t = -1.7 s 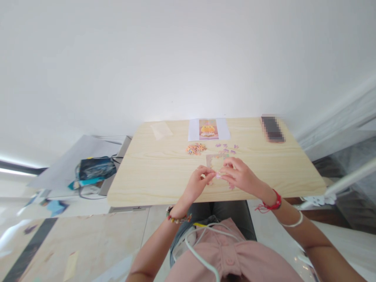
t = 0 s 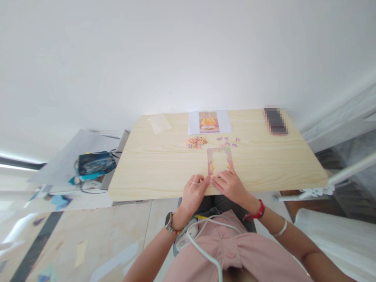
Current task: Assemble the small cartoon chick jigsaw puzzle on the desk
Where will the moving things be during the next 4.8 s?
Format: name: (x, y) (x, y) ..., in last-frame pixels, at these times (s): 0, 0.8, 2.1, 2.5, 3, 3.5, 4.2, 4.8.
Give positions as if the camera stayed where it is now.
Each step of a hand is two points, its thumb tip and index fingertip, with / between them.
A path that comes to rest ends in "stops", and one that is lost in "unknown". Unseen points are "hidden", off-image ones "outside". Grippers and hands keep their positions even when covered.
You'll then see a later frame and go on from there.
purple jigsaw edge piece: (238, 140) (238, 140) (238, 140) (238, 140) (237, 139) (221, 162) (219, 162) (221, 169)
left hand: (207, 184)/(210, 177) (204, 177)/(210, 171) (206, 162)/(208, 153) (209, 175)/(211, 163) (204, 170)/(204, 159) (218, 165)/(219, 162) (215, 163)/(216, 165) (216, 171)/(216, 171)
right hand: (215, 183)/(213, 180) (234, 166)/(229, 161) (234, 143)/(231, 142) (239, 147)/(236, 147) (238, 141)/(238, 141) (224, 165)/(224, 164) (222, 168)/(223, 163) (222, 172)/(222, 170)

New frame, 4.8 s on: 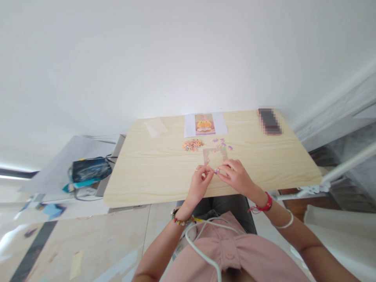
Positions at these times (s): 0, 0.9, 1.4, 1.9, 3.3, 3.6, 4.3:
purple jigsaw edge piece: (217, 171) (233, 154) stops
purple jigsaw corner piece: (230, 147) (230, 147) (230, 147) (230, 148) (231, 181) stops
left hand: (213, 173)/(213, 173) (206, 167)/(207, 161) (205, 165)/(205, 160) (205, 165)/(206, 161) (228, 184)/(228, 183) (227, 184)/(228, 186) (215, 173)/(216, 170)
right hand: (219, 174)/(219, 172) (236, 155)/(236, 158) (233, 148)/(233, 149) (231, 145)/(230, 146) (232, 183)/(230, 180) (233, 184)/(230, 183) (235, 154)/(235, 154)

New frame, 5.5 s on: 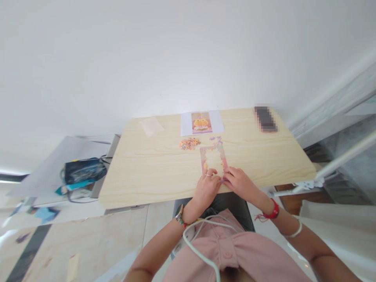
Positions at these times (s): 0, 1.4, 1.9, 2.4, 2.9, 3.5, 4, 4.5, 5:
purple jigsaw edge piece: (219, 138) (219, 137) (215, 147) (214, 161) (215, 165) (212, 168) (213, 182) stops
left hand: (219, 182)/(220, 182) (208, 170)/(209, 167) (209, 165)/(209, 160) (210, 163)/(212, 165) (211, 165)/(213, 167) (210, 171)/(211, 168) (211, 185)/(212, 185) (209, 179)/(210, 172) (205, 171)/(206, 165)
right hand: (223, 182)/(224, 181) (221, 139)/(219, 138) (218, 150)/(216, 148) (219, 160)/(215, 161) (218, 163)/(218, 166) (216, 170)/(213, 167) (215, 183)/(216, 183) (225, 154)/(222, 155) (224, 143)/(223, 143)

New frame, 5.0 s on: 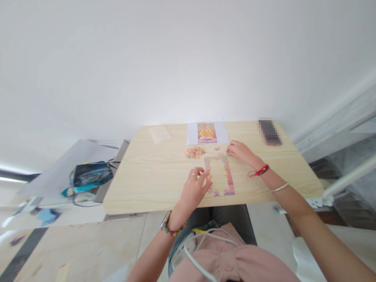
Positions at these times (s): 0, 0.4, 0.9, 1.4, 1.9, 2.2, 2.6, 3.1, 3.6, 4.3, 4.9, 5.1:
purple jigsaw corner piece: (227, 152) (228, 153) (213, 188) (210, 193) stops
purple jigsaw edge piece: (217, 149) (217, 149) (217, 149) (217, 149) (217, 149) (217, 149) (217, 149) (217, 149) (217, 149) (217, 149) (221, 156) (220, 187)
left hand: (209, 181)/(210, 175) (203, 181)/(203, 174) (203, 195)/(206, 190) (207, 196)/(210, 193) (207, 197)/(210, 197) (207, 196)/(209, 196) (208, 196)/(210, 197) (208, 196)/(209, 197) (208, 196)/(209, 197) (207, 196)/(210, 191) (211, 199)/(215, 196) (213, 200)/(217, 195)
right hand: (228, 154)/(228, 153) (231, 153)/(229, 153) (216, 190)/(216, 187) (211, 192)/(211, 191) (213, 195)/(211, 193) (216, 195)/(218, 193) (217, 197)/(218, 194) (218, 194)/(221, 193) (216, 194)/(218, 193) (224, 150)/(220, 148) (222, 160)/(221, 159) (222, 187)/(223, 186)

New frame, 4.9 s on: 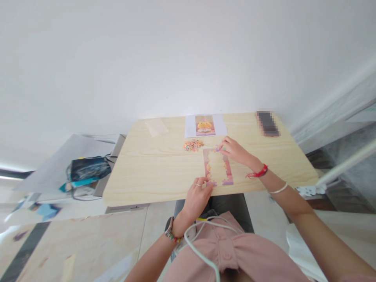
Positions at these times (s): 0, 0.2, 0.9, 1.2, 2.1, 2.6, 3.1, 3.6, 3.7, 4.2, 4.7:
purple jigsaw edge piece: (219, 148) (218, 178) (218, 183) (219, 183) (217, 181) stops
left hand: (210, 190)/(214, 187) (211, 190)/(215, 186) (212, 191)/(217, 184) (212, 190)/(217, 185) (204, 165)/(204, 154) (197, 165)/(196, 156) (189, 160)/(189, 153) (187, 150)/(186, 144) (188, 150)/(187, 145) (193, 151)/(193, 143) (194, 149)/(199, 141)
right hand: (220, 152)/(219, 151) (220, 178)/(221, 177) (220, 184)/(221, 185) (223, 185)/(221, 185) (218, 147)/(218, 147) (218, 144)/(221, 145) (206, 143)/(208, 144) (204, 143)/(206, 144) (204, 144)/(205, 144) (201, 146)/(198, 145) (215, 157)/(214, 156)

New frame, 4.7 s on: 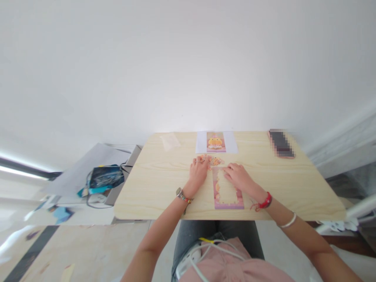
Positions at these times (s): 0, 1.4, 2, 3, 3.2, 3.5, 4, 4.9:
left hand: (205, 165)/(210, 157) (216, 170)/(219, 166) (222, 176)/(222, 177) (209, 171)/(212, 168) (201, 167)/(203, 164) (198, 167)/(199, 164) (196, 168)/(197, 166) (209, 166)/(209, 167)
right hand: (226, 175)/(225, 174) (224, 169)/(224, 167) (227, 177)/(228, 177) (224, 162)/(223, 163) (222, 162)/(223, 162) (224, 162)/(225, 162) (211, 163)/(210, 163) (215, 169)/(214, 168)

